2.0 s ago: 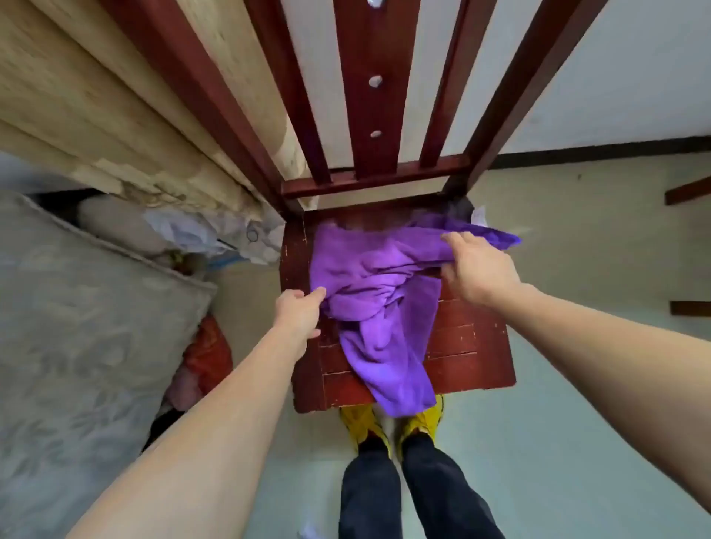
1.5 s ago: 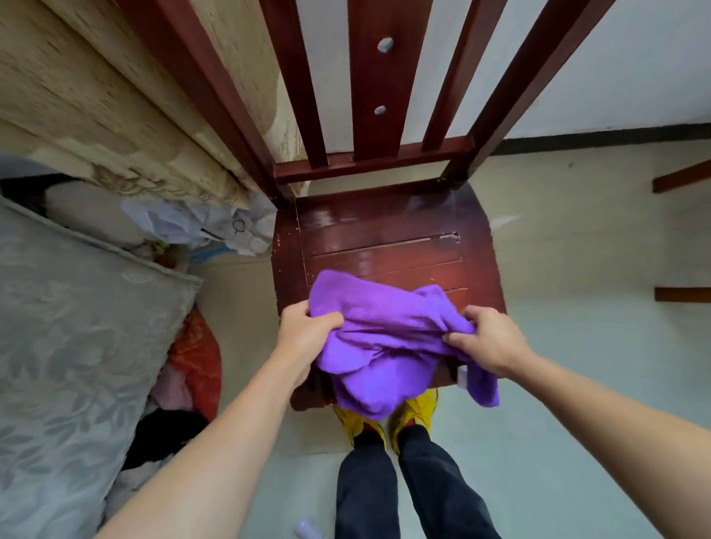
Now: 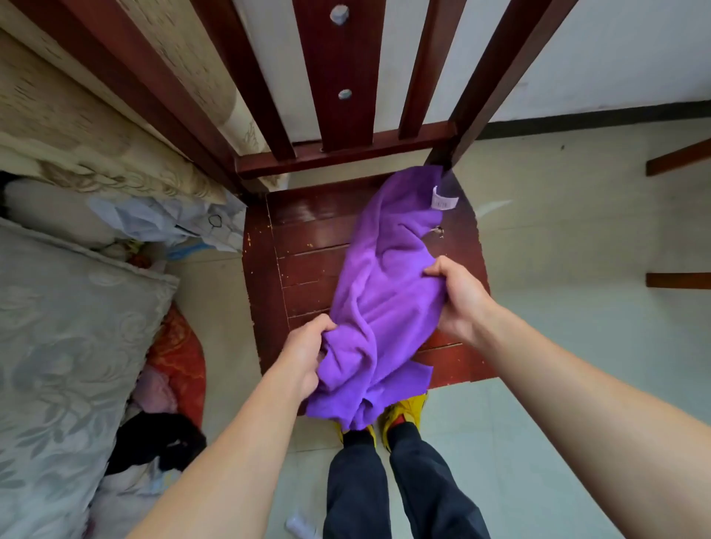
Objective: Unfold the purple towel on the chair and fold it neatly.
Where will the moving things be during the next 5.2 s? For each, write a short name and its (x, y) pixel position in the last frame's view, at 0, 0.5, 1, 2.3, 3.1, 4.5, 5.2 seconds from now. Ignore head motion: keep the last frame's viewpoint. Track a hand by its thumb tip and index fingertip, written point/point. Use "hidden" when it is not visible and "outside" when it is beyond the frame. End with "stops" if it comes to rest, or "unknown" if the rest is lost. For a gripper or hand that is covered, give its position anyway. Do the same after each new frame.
purple towel: (383, 300) (414, 311) (427, 295) (374, 298) (369, 291) (369, 304) (371, 315)
left hand: (337, 327)/(337, 329) (395, 291)/(390, 292) (390, 300)/(378, 310) (291, 224)/(291, 224) (272, 240)/(263, 250) (332, 408)/(318, 405) (288, 309)/(262, 305)
right hand: (418, 274)/(414, 269) (436, 323)/(446, 306) (461, 263)/(462, 255) (427, 218)/(438, 215) (449, 216)/(471, 203) (457, 386)/(461, 395) (456, 281)/(460, 284)

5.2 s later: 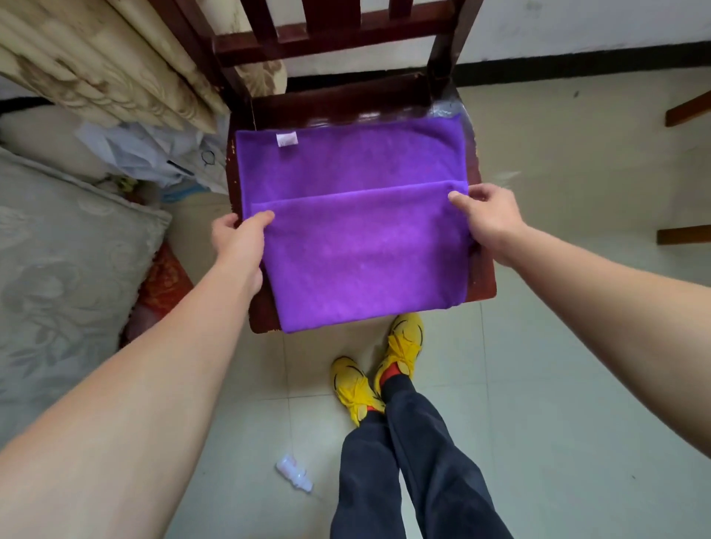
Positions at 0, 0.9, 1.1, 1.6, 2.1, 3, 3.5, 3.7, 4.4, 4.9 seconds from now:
purple towel: (358, 228) (356, 244) (351, 219) (353, 224) (360, 270) (406, 522) (372, 344) (356, 281) (360, 237) (360, 238)
left hand: (270, 215)/(245, 215) (300, 267)/(293, 264) (276, 205)/(267, 219) (287, 310)/(267, 324) (260, 385)/(243, 399) outside (152, 427)/(170, 400) (165, 271)/(176, 274) (256, 165)/(250, 166) (263, 170)/(258, 173)
right hand: (448, 191)/(453, 198) (449, 227)/(466, 251) (444, 181)/(453, 196) (432, 298)/(448, 309) (503, 359)/(523, 355) outside (626, 394)/(614, 389) (556, 245)/(557, 258) (447, 150)/(454, 150) (439, 184)/(439, 180)

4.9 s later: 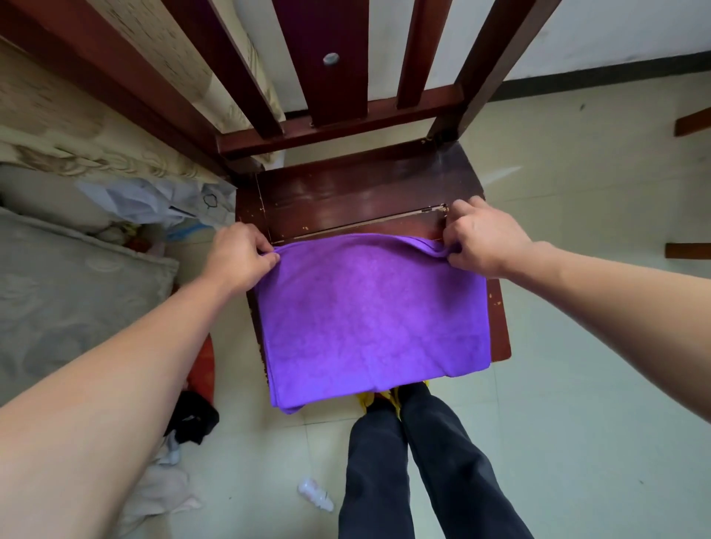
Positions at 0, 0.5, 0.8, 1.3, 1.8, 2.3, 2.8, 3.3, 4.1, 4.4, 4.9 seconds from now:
purple towel: (375, 315) (375, 325) (379, 299) (377, 279) (374, 281) (373, 286) (377, 280) (377, 277) (379, 299) (378, 279) (369, 252)
left hand: (275, 252)/(269, 253) (248, 269)/(245, 266) (245, 219)/(248, 218) (260, 189)/(256, 184) (304, 368)/(288, 379) (295, 404)/(286, 411) (336, 330)/(335, 327) (303, 363)/(282, 380) (278, 391)/(267, 388) (268, 304)/(261, 300) (247, 222)/(249, 237)
right hand: (452, 256)/(451, 249) (471, 254)/(477, 249) (483, 193)/(493, 200) (461, 172)/(474, 149) (478, 356)/(492, 357) (498, 363)/(509, 355) (415, 313)/(417, 308) (489, 343)/(504, 338) (525, 326)/(531, 329) (501, 253)/(495, 238) (473, 179)/(474, 186)

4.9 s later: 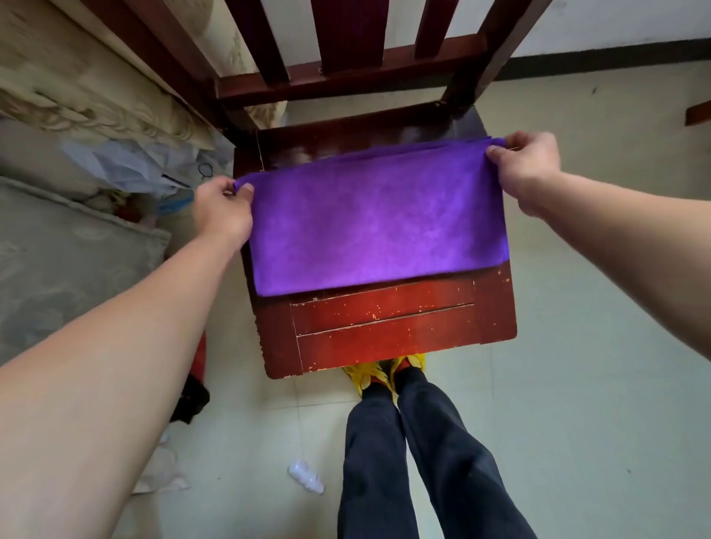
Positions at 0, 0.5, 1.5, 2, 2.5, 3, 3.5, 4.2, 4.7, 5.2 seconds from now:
purple towel: (375, 219) (382, 209) (374, 213) (371, 229) (412, 226) (342, 239) (340, 248) (360, 247) (357, 260) (366, 278)
left hand: (246, 182)/(248, 198) (291, 171)/(293, 164) (287, 265)/(265, 274) (265, 300)/(253, 309) (326, 242)/(307, 207) (251, 260)/(250, 250) (291, 227)/(302, 214) (358, 190)/(349, 204) (327, 244)/(330, 206) (321, 259)/(359, 211)
right hand: (488, 146)/(488, 153) (453, 127)/(449, 125) (477, 211)/(504, 212) (459, 232)/(490, 221) (508, 202)/(513, 183) (329, 262)/(331, 220) (360, 238)/(360, 234) (386, 267)/(411, 253) (408, 304)/(384, 279) (392, 328)/(392, 319)

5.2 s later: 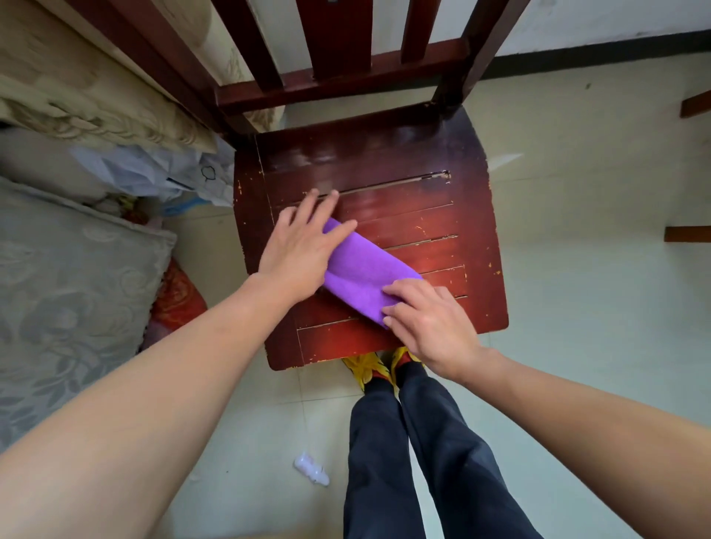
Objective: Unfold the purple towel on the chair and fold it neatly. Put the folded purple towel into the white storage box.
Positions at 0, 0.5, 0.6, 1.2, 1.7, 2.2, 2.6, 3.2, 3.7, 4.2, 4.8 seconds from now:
purple towel: (361, 272) (370, 307) (387, 326) outside outside outside outside outside outside outside outside
left hand: (318, 255)/(354, 209) (343, 329)/(334, 291) (358, 347)/(342, 320) outside outside outside outside outside outside outside outside
right hand: (387, 319)/(387, 311) (404, 325)/(409, 301) (429, 339)/(429, 315) outside outside outside outside outside outside outside outside

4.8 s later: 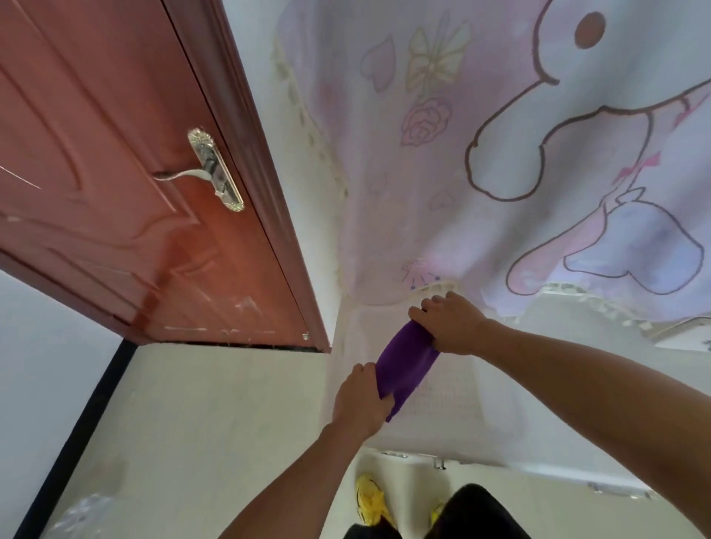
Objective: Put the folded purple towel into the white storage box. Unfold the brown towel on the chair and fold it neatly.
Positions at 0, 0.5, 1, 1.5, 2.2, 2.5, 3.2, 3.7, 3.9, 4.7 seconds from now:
purple towel: (404, 365) (391, 373) (384, 372) (393, 386) hidden hidden hidden hidden hidden hidden
left hand: (392, 393)/(381, 373) (392, 397)/(366, 374) (383, 406)/(373, 389) (341, 461)/(333, 445) unknown
right hand: (430, 331)/(416, 311) (381, 331)/(373, 330) (395, 356)/(367, 348) (366, 346)/(358, 353) outside unknown

